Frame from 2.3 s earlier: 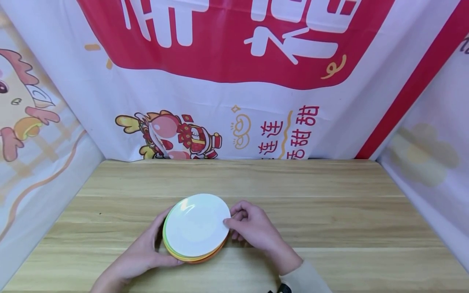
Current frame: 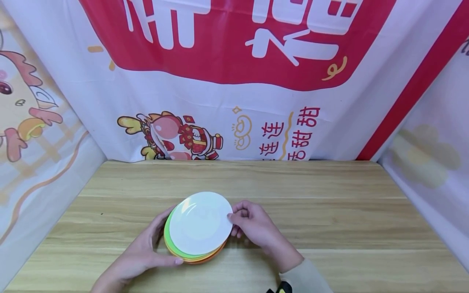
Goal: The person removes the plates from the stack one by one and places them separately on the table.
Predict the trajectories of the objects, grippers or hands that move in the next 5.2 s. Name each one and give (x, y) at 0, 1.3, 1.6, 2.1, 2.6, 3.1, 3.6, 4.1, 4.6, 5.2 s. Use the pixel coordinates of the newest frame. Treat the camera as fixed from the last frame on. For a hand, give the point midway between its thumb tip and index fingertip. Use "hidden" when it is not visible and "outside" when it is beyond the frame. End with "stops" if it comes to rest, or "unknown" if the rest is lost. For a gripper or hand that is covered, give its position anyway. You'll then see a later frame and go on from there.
white plate: (202, 223) (205, 218) (208, 217) (214, 211) (229, 201) (239, 197) (254, 189) (268, 184) (279, 181) (296, 175)
right hand: (225, 214) (228, 210) (231, 209) (237, 206) (251, 200) (261, 198) (275, 191) (288, 188) (298, 187) (314, 184)

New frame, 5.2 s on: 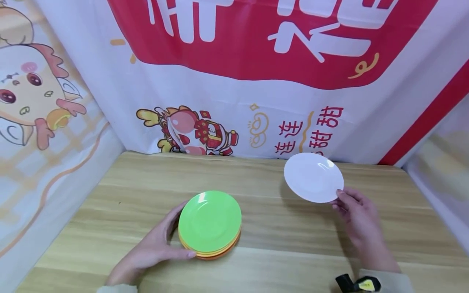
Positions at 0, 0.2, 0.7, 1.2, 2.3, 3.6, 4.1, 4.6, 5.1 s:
white plate: (314, 177) (320, 176) (333, 178) (355, 177) (378, 185) hidden (378, 188) stops
right hand: (333, 188) (339, 188) (352, 190) (372, 191) (394, 198) unknown

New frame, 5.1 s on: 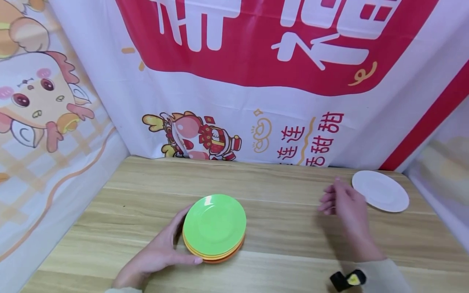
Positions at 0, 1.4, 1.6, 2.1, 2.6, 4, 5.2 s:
right hand: (327, 183) (239, 214) (238, 217) (237, 218) (238, 217) (238, 217) (241, 212)

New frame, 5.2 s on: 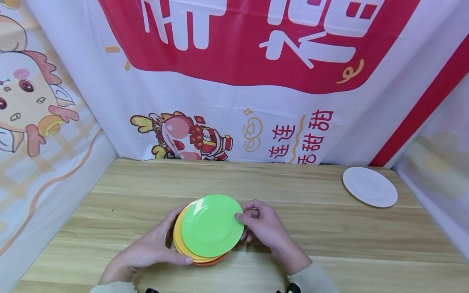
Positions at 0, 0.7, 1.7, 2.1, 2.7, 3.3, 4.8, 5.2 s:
green plate: (213, 225) (215, 225) (218, 222) (223, 217) (233, 207) (244, 199) (261, 192) (267, 190)
right hand: (233, 213) (235, 215) (238, 210) (244, 208) (254, 202) (264, 196) (280, 192) (285, 191)

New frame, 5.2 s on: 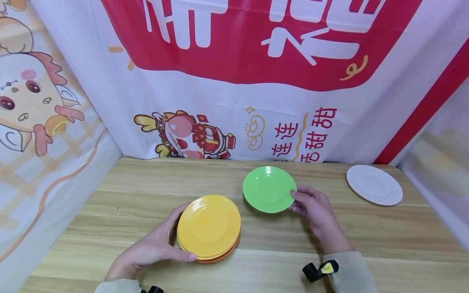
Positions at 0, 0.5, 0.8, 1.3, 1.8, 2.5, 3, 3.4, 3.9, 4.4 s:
green plate: (270, 189) (277, 186) (285, 184) (296, 182) (305, 181) (317, 180) (320, 182) stops
right hand: (288, 190) (295, 188) (301, 189) (312, 189) (321, 188) (333, 190) (338, 193) (339, 194) stops

